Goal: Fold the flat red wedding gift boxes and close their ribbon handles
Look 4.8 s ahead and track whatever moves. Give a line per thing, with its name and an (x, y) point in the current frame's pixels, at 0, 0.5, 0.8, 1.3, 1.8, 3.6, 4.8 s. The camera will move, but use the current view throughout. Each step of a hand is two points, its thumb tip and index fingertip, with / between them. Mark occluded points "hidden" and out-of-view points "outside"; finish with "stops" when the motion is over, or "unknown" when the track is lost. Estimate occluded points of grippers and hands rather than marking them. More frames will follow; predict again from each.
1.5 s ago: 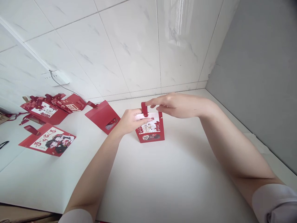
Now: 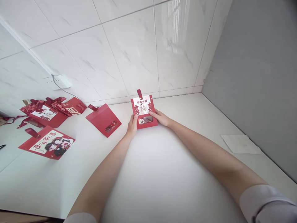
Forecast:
plain red gift box with window: (104, 120) (104, 120) (104, 120) (104, 120) (104, 120) (104, 120) (133, 106)
red gift box with couple portrait: (49, 143) (49, 143) (49, 143) (49, 143) (49, 143) (86, 129) (126, 108)
left hand: (136, 114)/(139, 113) (137, 114)/(140, 115) (137, 115)/(140, 115) (137, 114)/(140, 114) (138, 115)/(141, 114) (80, 122)/(81, 124) (132, 119)/(122, 110)
right hand: (150, 111)/(147, 109) (151, 113)/(148, 108) (151, 112)/(149, 109) (151, 112)/(148, 108) (151, 113)/(149, 109) (151, 113)/(148, 110) (154, 110)/(151, 105)

